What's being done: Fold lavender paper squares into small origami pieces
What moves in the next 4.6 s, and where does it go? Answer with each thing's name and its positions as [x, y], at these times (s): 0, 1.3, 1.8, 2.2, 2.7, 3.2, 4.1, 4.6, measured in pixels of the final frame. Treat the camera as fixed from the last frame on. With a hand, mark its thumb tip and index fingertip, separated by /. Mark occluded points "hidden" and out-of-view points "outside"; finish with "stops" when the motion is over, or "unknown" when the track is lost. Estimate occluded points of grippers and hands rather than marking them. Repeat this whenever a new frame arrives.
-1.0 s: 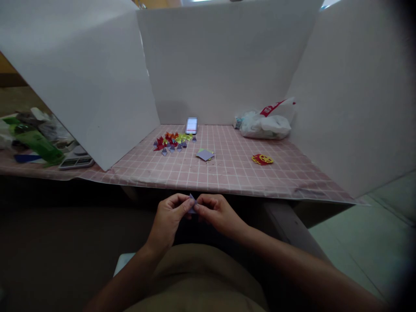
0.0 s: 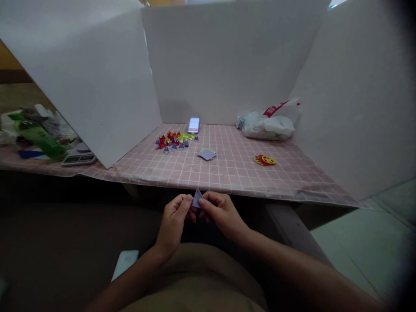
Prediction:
folded lavender paper: [197, 199] [194, 202] [195, 203] [197, 202] [196, 201] [199, 201] [200, 211] [199, 212]
left hand: [193, 197]/[197, 206] [192, 200]/[190, 208] [194, 201]/[194, 210] [193, 201]/[192, 205] [198, 205]/[196, 195] [195, 208]/[197, 208] [190, 201]/[194, 198] [197, 204]/[200, 206]
right hand: [198, 200]/[201, 211] [197, 199]/[199, 207] [196, 203]/[197, 209] [198, 207]/[200, 211] [203, 204]/[203, 211] [206, 204]/[204, 205] [205, 211]/[197, 213] [202, 214]/[197, 217]

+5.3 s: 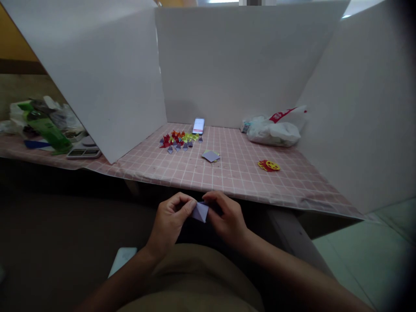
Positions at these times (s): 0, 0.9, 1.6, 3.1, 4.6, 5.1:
folded lavender paper: [201, 212] [196, 197] [199, 202] [199, 212] stops
left hand: [196, 201]/[196, 208] [192, 201]/[191, 200] [195, 206]/[194, 203] [200, 205]/[195, 210] [201, 204]/[200, 205] [201, 203]/[200, 206]
right hand: [209, 206]/[203, 202] [210, 196]/[209, 194] [206, 202]/[207, 204] [203, 208]/[205, 211] stops

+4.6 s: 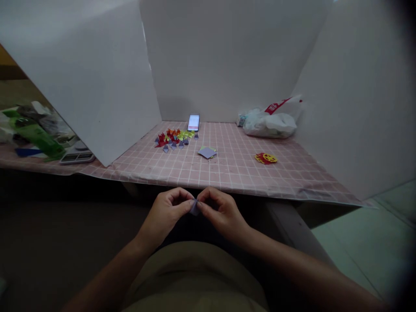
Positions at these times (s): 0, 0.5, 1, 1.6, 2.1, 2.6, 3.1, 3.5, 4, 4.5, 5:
left hand: [196, 202]/[195, 204] [196, 201]/[196, 204] [193, 198]/[192, 203] [193, 200]/[192, 203] [196, 201]/[195, 199] [195, 200]/[194, 205] [200, 204]/[197, 210] [196, 201]/[194, 205] [198, 205]/[197, 209] [195, 203]/[187, 214] [192, 201]/[190, 211]

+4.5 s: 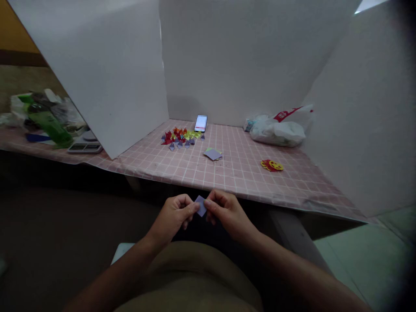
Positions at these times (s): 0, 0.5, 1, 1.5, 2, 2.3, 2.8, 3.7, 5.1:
left hand: [201, 203]/[192, 213] [198, 200]/[195, 211] [203, 207]/[200, 214] [203, 207]/[199, 214] [196, 202]/[192, 213] [200, 206]/[196, 212] [198, 203]/[196, 209] [198, 205]/[195, 203] [197, 206]/[197, 202]
right hand: [202, 200]/[209, 208] [204, 197]/[207, 206] [202, 200]/[207, 212] [203, 201]/[207, 209] [200, 202]/[203, 210] [205, 195]/[207, 208] [203, 199]/[207, 214] [202, 202]/[203, 204] [199, 207]/[199, 203]

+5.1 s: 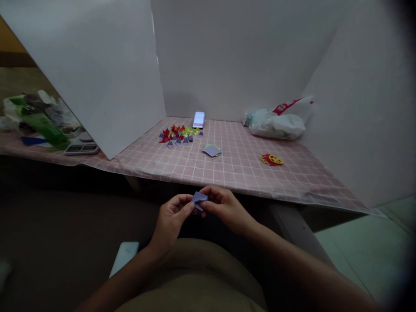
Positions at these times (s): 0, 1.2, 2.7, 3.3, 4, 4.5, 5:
right hand: [198, 204]/[198, 200] [199, 203]/[200, 199] [201, 202]/[203, 205] [200, 203]/[200, 200] [201, 199]/[200, 198] [206, 193]/[207, 199] [202, 203]/[200, 203]

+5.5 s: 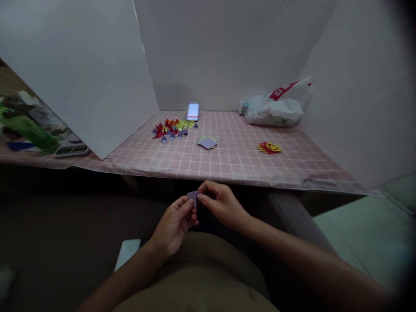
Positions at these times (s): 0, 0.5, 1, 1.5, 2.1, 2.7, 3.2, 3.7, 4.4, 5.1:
left hand: [196, 200]/[193, 203] [193, 200]/[192, 208] [195, 202]/[193, 210] [196, 203]/[195, 212] [195, 202]/[192, 214] [195, 203]/[194, 197] [187, 196]/[188, 195] [187, 196]/[187, 196] [187, 196]/[186, 196] [189, 198]/[188, 197]
right hand: [199, 196]/[199, 200] [195, 192]/[198, 202] [195, 194]/[200, 205] [195, 195]/[202, 208] [193, 198]/[200, 206] [198, 186]/[201, 206] [195, 194]/[195, 191] [198, 192]/[198, 188] [195, 203]/[189, 202] [194, 201]/[192, 206]

